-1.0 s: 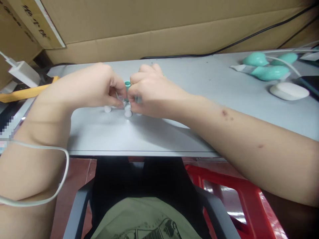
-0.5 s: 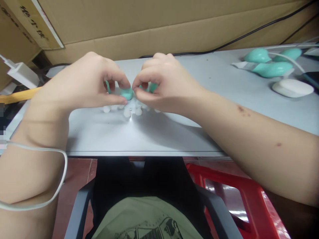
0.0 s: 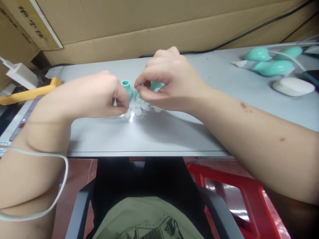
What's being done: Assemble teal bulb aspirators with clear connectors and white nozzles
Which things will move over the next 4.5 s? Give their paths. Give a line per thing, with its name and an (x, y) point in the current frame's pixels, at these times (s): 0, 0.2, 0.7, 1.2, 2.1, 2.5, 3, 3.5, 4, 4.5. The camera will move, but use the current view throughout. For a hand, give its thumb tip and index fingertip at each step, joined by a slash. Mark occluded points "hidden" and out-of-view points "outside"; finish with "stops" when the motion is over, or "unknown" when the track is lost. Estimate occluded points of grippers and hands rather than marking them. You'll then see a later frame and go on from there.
white cone nozzle: (128, 114) (128, 107) (130, 83) (133, 75) (138, 53) (139, 58) (138, 63) (135, 58) (136, 62) (121, 103)
left hand: (120, 107)/(121, 114) (124, 112)/(123, 112) (135, 82)/(123, 82) (151, 78)/(128, 78) (157, 55)/(127, 62) (158, 57)/(127, 65) (154, 63)/(126, 71) (145, 66)/(123, 73) (136, 66)/(126, 74) (122, 97)/(113, 102)
right hand: (144, 86)/(139, 95) (141, 87)/(140, 97) (137, 88)/(131, 87) (128, 78)/(132, 78) (133, 55)/(145, 57) (129, 65)/(149, 69) (133, 51)/(145, 60) (130, 56)/(142, 57) (125, 68)/(143, 60) (135, 103)/(131, 110)

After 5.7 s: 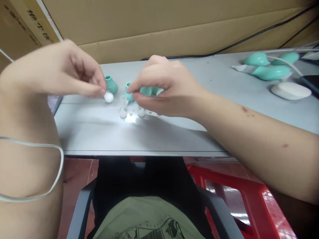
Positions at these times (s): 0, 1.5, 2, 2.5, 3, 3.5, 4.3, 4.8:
white cone nozzle: hidden (122, 59) (123, 65) (120, 65) (122, 72) (100, 95) (109, 109) (109, 109)
clear plastic connector: (107, 97) (107, 97) (107, 97) (107, 97) (107, 97) (107, 97) (107, 97) (117, 84)
right hand: (134, 92)/(126, 97) (113, 58)/(129, 61) (111, 69)/(127, 62) (110, 56)/(127, 64) (122, 72)/(128, 73) (95, 114)/(98, 103) (126, 83)/(119, 95) (125, 78)/(117, 82)

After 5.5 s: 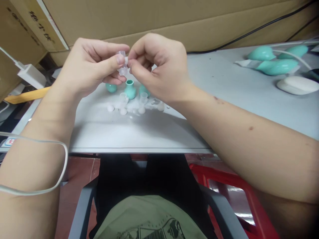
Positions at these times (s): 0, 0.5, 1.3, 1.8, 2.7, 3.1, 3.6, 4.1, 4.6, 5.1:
clear plastic connector: (123, 63) (124, 63) (121, 70) (117, 75) (96, 90) (103, 94) (109, 96) stops
left hand: (135, 59)/(132, 51) (133, 48)/(132, 52) (130, 58)/(126, 67) (134, 66)/(122, 74) (101, 95)/(101, 85) (108, 100)/(106, 93) (104, 29)/(79, 58) (103, 53)/(98, 66) (104, 60)/(100, 68) (106, 59)/(102, 67)
right hand: (126, 65)/(134, 68) (130, 59)/(136, 67) (127, 70)/(134, 65) (124, 77)/(133, 73) (116, 93)/(118, 94) (112, 83)/(118, 90) (172, 39)/(179, 49) (160, 72)/(174, 75) (158, 75)/(174, 75) (160, 83)/(158, 86)

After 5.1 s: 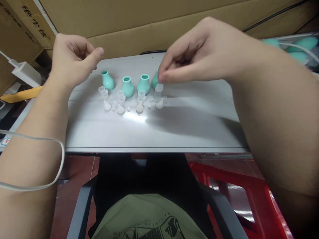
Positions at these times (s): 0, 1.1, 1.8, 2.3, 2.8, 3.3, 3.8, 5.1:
white cone nozzle: (159, 104) hidden (130, 65) (135, 64) (136, 61) (135, 66) (136, 65) (138, 71)
left hand: (101, 52)/(97, 62) (146, 82)/(147, 75) (146, 68)/(129, 59) (142, 76)/(128, 61) (139, 74)/(132, 48) (137, 87)/(141, 61) (138, 83)/(139, 60) (141, 84)/(141, 66)
right hand: (159, 78)/(156, 81) (129, 62)/(154, 80) (169, 95)/(167, 101) (133, 69)/(146, 58) (137, 63)/(142, 58) (132, 65)/(139, 62) (136, 45)/(141, 59) (134, 74)/(146, 62)

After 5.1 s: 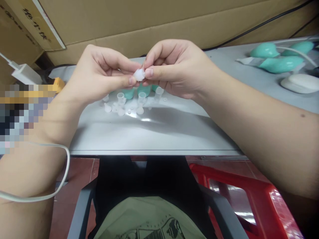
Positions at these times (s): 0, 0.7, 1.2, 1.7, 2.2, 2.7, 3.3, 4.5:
white cone nozzle: (140, 75) (140, 77) (142, 70) (144, 70) (164, 105) (164, 107) stops
clear plastic connector: (159, 94) (159, 94) (159, 94) (159, 94) (159, 94) (159, 94) (157, 91) (124, 62)
left hand: (143, 89)/(142, 71) (141, 97)/(141, 76) (149, 83)/(144, 66) (141, 85)/(139, 60) (139, 88)/(133, 72) (137, 91)/(132, 78) (135, 98)/(131, 78) (135, 75)/(130, 65)
right hand: (136, 79)/(147, 67) (138, 84)/(146, 70) (133, 74)/(144, 63) (125, 83)/(149, 67) (165, 104)/(165, 106) (161, 95)/(159, 90) (159, 88)/(166, 87) (164, 102)/(160, 101)

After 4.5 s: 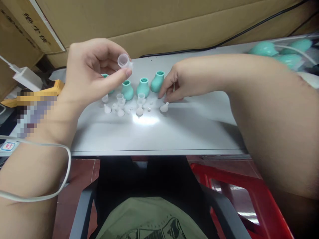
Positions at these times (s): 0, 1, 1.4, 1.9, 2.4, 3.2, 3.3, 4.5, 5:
clear plastic connector: (125, 64) (130, 68) (136, 70) (136, 69) (138, 71) (143, 73) (143, 77) (141, 76) (141, 74)
left hand: (135, 76)/(130, 66) (139, 70)/(136, 66) (141, 72)/(136, 77) (144, 69)/(132, 77) (144, 71)/(132, 81) (149, 77)/(146, 76) (146, 80)/(142, 78) (148, 84)/(140, 83) (153, 74)/(134, 84)
right hand: (165, 102)/(160, 101) (134, 90)/(146, 78) (133, 80)/(147, 74) (138, 76)/(143, 73) (129, 76)/(151, 75) (133, 82)/(143, 76) (130, 82)/(143, 78) (141, 82)/(139, 84) (137, 80)/(131, 78)

